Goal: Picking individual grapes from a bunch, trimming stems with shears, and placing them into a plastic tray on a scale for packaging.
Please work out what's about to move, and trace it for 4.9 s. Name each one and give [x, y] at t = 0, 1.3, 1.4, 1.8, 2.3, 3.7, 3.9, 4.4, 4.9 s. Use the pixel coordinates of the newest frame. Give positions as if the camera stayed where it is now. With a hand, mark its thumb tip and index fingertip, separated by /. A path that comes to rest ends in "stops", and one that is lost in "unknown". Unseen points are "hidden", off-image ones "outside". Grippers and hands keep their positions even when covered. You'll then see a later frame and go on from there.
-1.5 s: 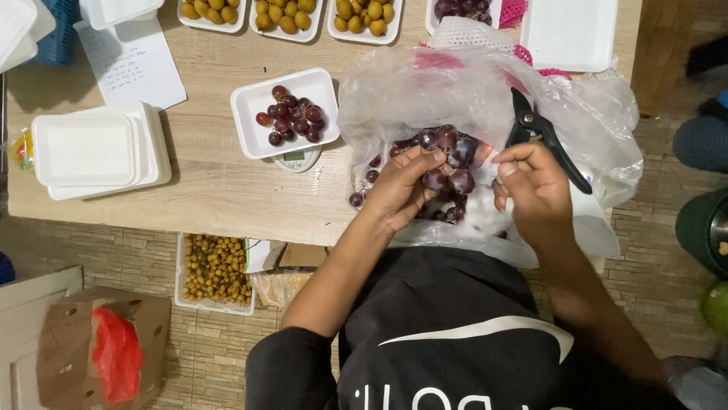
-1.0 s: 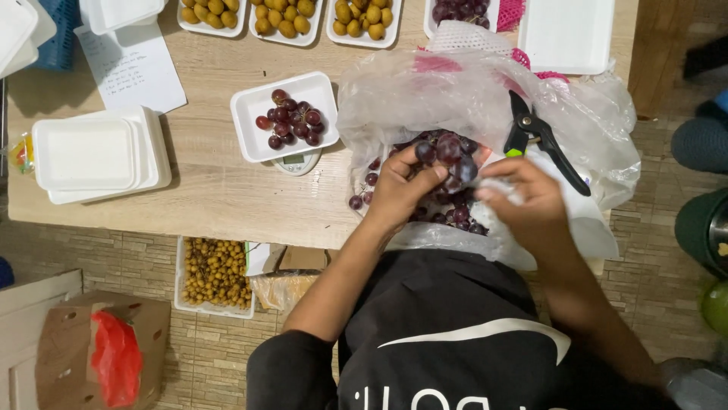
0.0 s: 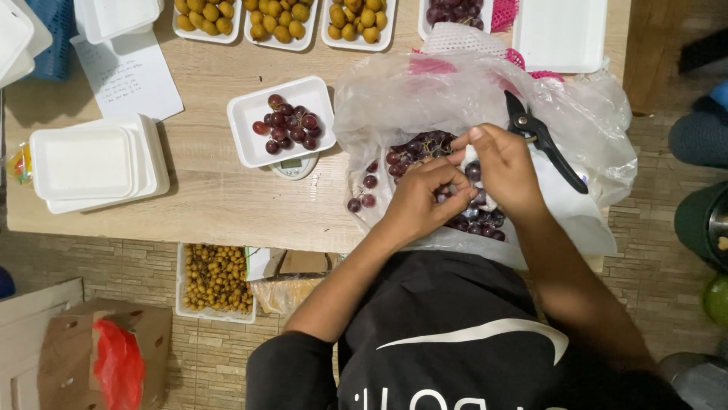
crumpled white tissue: [471, 157] [506, 183] [517, 179] [531, 182] [478, 199] [457, 175] [472, 177] [477, 176] [461, 168]
small red grape cluster: [469, 188] [483, 200] [485, 200] [479, 193] [453, 184] [446, 185] [447, 185] [440, 183] [435, 177]
left hand: [478, 193]/[466, 196] [485, 211]/[467, 182] [486, 212]/[484, 187] [472, 208]/[468, 197] [450, 182]/[455, 183] [458, 181]/[458, 167] [462, 192]/[458, 172] [447, 181]/[445, 165] [431, 183]/[428, 163]
right hand: [476, 126]/[455, 142] [544, 165]/[499, 174] [556, 151]/[513, 167] [583, 129]/[557, 139] [497, 153]/[483, 128] [466, 169]/[437, 156] [479, 145]/[463, 142] [480, 163]/[470, 153] [465, 175]/[461, 166]

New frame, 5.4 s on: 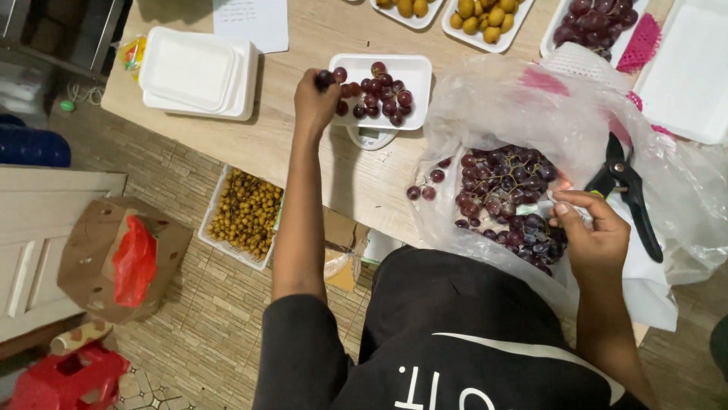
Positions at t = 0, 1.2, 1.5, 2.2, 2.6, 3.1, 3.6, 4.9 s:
green and black pruning shears: [618, 182] [618, 182] [618, 182] [618, 182] [618, 182] [618, 182] [621, 187] [706, 324]
crumpled white tissue: [554, 198] [553, 204] [550, 203] [551, 209] [554, 235] [501, 233] stops
small red grape cluster: [339, 89] [352, 77] stops
left hand: [334, 88]/[333, 80] [335, 81]/[339, 69] [350, 69]/[348, 64] [357, 49]/[350, 57] [364, 83]/[369, 82] [492, 188]/[495, 174] [485, 175]/[485, 176] [484, 196]/[489, 177]
right hand: [562, 204]/[557, 197] [562, 209]/[558, 202] [558, 211]/[552, 204] [562, 214]/[556, 205] [565, 220]/[554, 242] [548, 237]/[550, 221] [577, 226]/[607, 215] outside/[690, 306]

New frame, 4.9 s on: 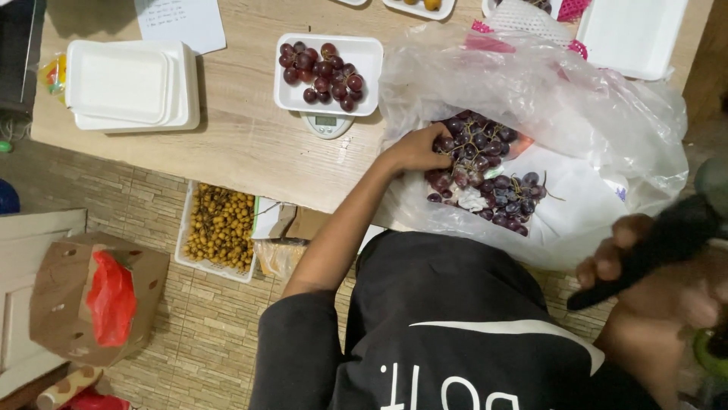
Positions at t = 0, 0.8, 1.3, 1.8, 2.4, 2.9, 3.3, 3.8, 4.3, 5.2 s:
green and black pruning shears: [665, 245] [488, 181] [485, 178] [482, 172] [573, 130] stops
crumpled white tissue: [471, 199] [471, 199] [471, 199] [471, 199] [471, 199] [472, 196] [484, 199] [530, 157] [531, 153] [550, 147]
small red grape cluster: hidden hidden hidden [438, 141] [429, 136] [448, 139] [454, 134] [479, 152] [490, 154] [480, 152]
left hand: [447, 163]/[450, 145] [446, 147]/[445, 145] [447, 145]/[442, 145] [446, 156]/[442, 140] [420, 135]/[430, 126] [438, 117]/[458, 121] [441, 112]/[475, 114] [473, 154]/[510, 122] [476, 149]/[506, 121] [465, 155]/[489, 128]
right hand: [712, 318]/[650, 232] [505, 207]/[483, 191] [498, 206]/[477, 191] [492, 200]/[479, 179] [545, 179]/[592, 141] [479, 209]/[472, 190] [477, 203]/[483, 196] [501, 157]/[499, 142] [494, 163]/[503, 162] [522, 150]/[521, 136]

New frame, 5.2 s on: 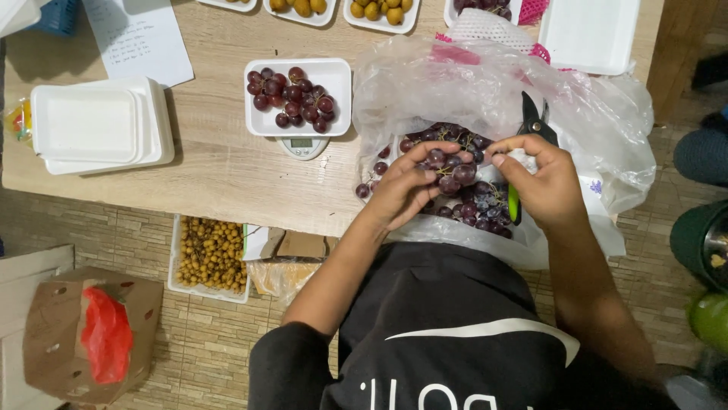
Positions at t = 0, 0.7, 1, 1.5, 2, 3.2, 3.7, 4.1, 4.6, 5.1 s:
crumpled white tissue: [514, 163] [456, 172] [490, 149] [480, 152] [501, 166] [447, 193] [437, 196] [456, 180] [503, 155] [513, 155]
small red grape cluster: [450, 169] [434, 168] [452, 173] [454, 177] [456, 168] [448, 208] [448, 201] [449, 182] [338, 91] [332, 78]
left hand: [436, 173]/[458, 144] [453, 176]/[453, 147] [453, 177]/[459, 151] [459, 186]/[472, 163] [453, 178]/[462, 166] [445, 154]/[469, 133] [438, 148]/[468, 143] [461, 180]/[461, 158] [352, 102]/[349, 85] [326, 88]/[340, 70]
right hand: [492, 162]/[489, 149] [454, 170]/[446, 135] [495, 151]/[475, 114] [483, 156]/[463, 134] [492, 173]/[486, 155] [459, 177]/[442, 145] [446, 186]/[435, 175] [465, 170]/[451, 163] [500, 150]/[501, 145] [511, 153]/[510, 146]

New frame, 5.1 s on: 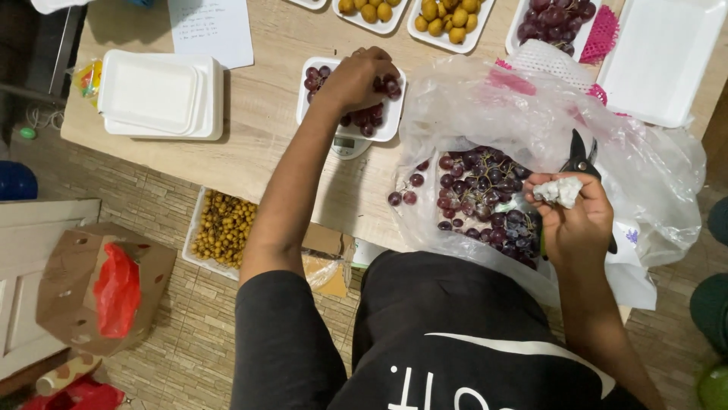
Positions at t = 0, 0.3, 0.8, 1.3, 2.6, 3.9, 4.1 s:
green and black pruning shears: [580, 165] [580, 165] [580, 165] [580, 165] [575, 182] [394, 113] [392, 111]
crumpled white tissue: [557, 191] [552, 189] [550, 190] [555, 191] [465, 225] stops
left hand: [379, 95]/[397, 80] [371, 78]/[373, 63] [359, 83]/[382, 78] [342, 48]/[340, 47] [358, 112]/[353, 86] [354, 83]/[354, 82] [354, 82]/[355, 81]
right hand: [555, 189]/[556, 182] [550, 184]/[552, 179] [549, 185]/[550, 180] [555, 186]/[557, 180] [531, 215]/[575, 200] [419, 118]/[397, 125] [415, 115]/[396, 121]

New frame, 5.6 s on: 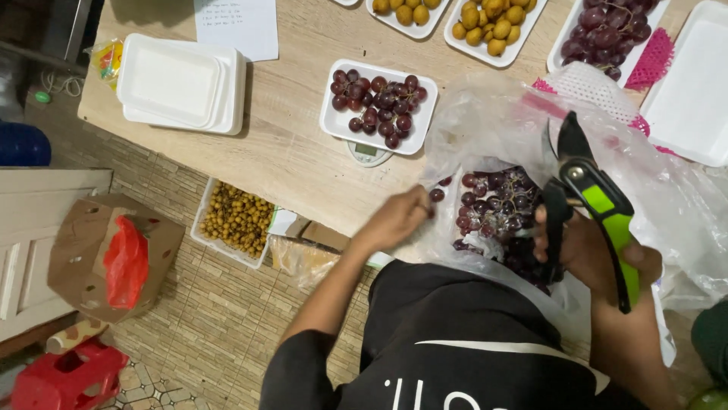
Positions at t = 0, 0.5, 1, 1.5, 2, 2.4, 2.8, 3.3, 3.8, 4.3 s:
green and black pruning shears: [584, 194] [561, 248] [578, 238] [596, 224] [579, 235] [579, 246] [500, 257] [489, 248] [485, 256] [561, 234]
small red grape cluster: hidden hidden hidden hidden [486, 191] [470, 196] [436, 201] [435, 203] [437, 213] [433, 202]
left hand: [424, 207]/[428, 217] [450, 237]/[434, 237] [473, 199]/[475, 196] [487, 180]/[468, 179] [480, 186]/[477, 193] [463, 196]/[459, 201] [432, 198]/[441, 202] [428, 202]/[430, 206] [433, 229]/[441, 224] [423, 221]/[423, 217]
right hand: [624, 248]/[558, 179] [583, 294]/[551, 236] [600, 268]/[564, 236] [609, 250]/[580, 221] [587, 272]/[568, 232] [596, 286]/[565, 240] [530, 283]/[499, 261] [509, 274]/[485, 262] [499, 280]/[470, 253] [538, 272]/[576, 217]

